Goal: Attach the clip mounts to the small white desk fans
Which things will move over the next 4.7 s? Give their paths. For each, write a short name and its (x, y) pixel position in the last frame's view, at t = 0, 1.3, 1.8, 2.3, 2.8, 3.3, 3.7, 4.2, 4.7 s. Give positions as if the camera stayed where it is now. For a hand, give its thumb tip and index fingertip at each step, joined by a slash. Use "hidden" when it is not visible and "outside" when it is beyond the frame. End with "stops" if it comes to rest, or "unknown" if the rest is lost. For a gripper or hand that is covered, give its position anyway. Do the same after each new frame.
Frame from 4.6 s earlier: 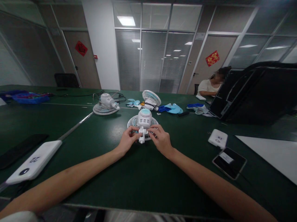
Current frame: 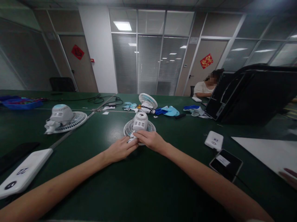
teal knob screw: hidden (153, 138) (152, 138) (149, 137) (143, 135) (144, 135) (138, 135) stops
left hand: (132, 149)/(139, 146) (130, 141)/(130, 131) (132, 137)/(128, 130) (136, 142)/(134, 135) (135, 141)/(134, 136) (135, 141)/(134, 136) (135, 141)/(134, 136) (136, 143)/(135, 136) (136, 144)/(135, 136)
right hand: (140, 140)/(133, 135) (152, 141)/(149, 137) (152, 141)/(149, 137) (147, 139)/(148, 136) (142, 136)/(143, 134) (142, 137)/(143, 134) (141, 139)/(136, 132) (141, 139)/(137, 134) (142, 138)/(140, 132)

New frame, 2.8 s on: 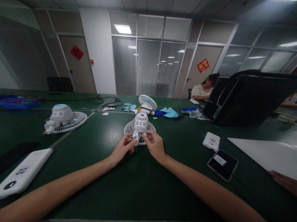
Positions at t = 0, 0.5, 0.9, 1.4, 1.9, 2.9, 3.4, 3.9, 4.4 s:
right hand: (144, 136)/(145, 134) (143, 137)/(144, 134) (142, 139)/(138, 132) (142, 139)/(139, 134) (144, 137)/(141, 132) (145, 138)/(142, 131) (145, 138)/(140, 132) (144, 137)/(143, 136) (145, 138)/(140, 133)

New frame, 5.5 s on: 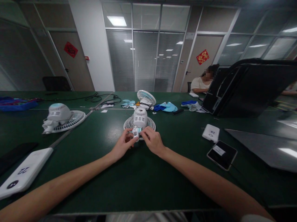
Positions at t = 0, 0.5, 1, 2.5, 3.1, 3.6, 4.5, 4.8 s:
white desk fan without cap: (140, 121) (139, 121) (140, 121) (140, 121) (136, 122) (97, 111) (87, 110) (83, 109)
white clip mount: (135, 133) (135, 133) (136, 132) (135, 132) (121, 125) (84, 115) hidden hidden
left hand: (138, 138)/(135, 131) (137, 138)/(135, 131) (137, 138)/(135, 131) (136, 138)/(134, 130) (125, 127)/(124, 124) (91, 117)/(87, 115) unknown

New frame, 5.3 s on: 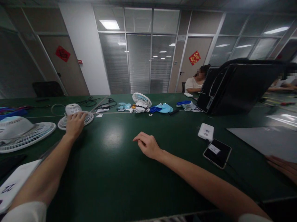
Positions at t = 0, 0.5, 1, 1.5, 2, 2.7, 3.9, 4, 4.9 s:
white desk fan without cap: (75, 116) (75, 116) (75, 116) (75, 116) (77, 115) (120, 120) (137, 123) stops
white clip mount: hidden hidden hidden hidden hidden hidden (133, 143) (133, 144) (128, 139)
teal knob screw: hidden hidden hidden hidden (96, 122) (96, 122) (134, 150) (138, 152) (141, 136)
left hand: (84, 119)/(86, 113) (87, 117)/(82, 116) (91, 116)/(87, 114) (90, 116)/(87, 113) (86, 118)/(80, 115) (121, 126)/(119, 124) (129, 143)/(135, 142) (129, 143)/(135, 143) (131, 143)/(130, 134)
right hand: (139, 141)/(133, 141) (139, 141)/(133, 142) (139, 142)/(133, 143) (138, 143)/(133, 143) (138, 143)/(133, 143) (133, 145)/(130, 134) (140, 153)/(136, 151) (141, 153)/(137, 151) (140, 139)/(138, 134)

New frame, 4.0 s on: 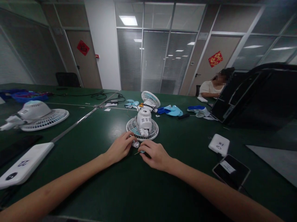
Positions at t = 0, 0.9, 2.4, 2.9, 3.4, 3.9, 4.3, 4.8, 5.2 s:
white clip mount: (136, 144) (131, 138) (132, 132) stops
teal knob screw: (140, 152) (145, 136) (143, 129) stops
left hand: (132, 142)/(138, 143) (134, 143)/(134, 134) (133, 135)/(134, 131) (132, 135)/(134, 131) (133, 137)/(135, 131) stops
right hand: (143, 155)/(139, 152) (144, 140)/(142, 135) (138, 132)/(140, 129) (140, 132)/(142, 132) (139, 134)/(137, 132) (140, 134)/(137, 130) (140, 133)/(139, 128) stops

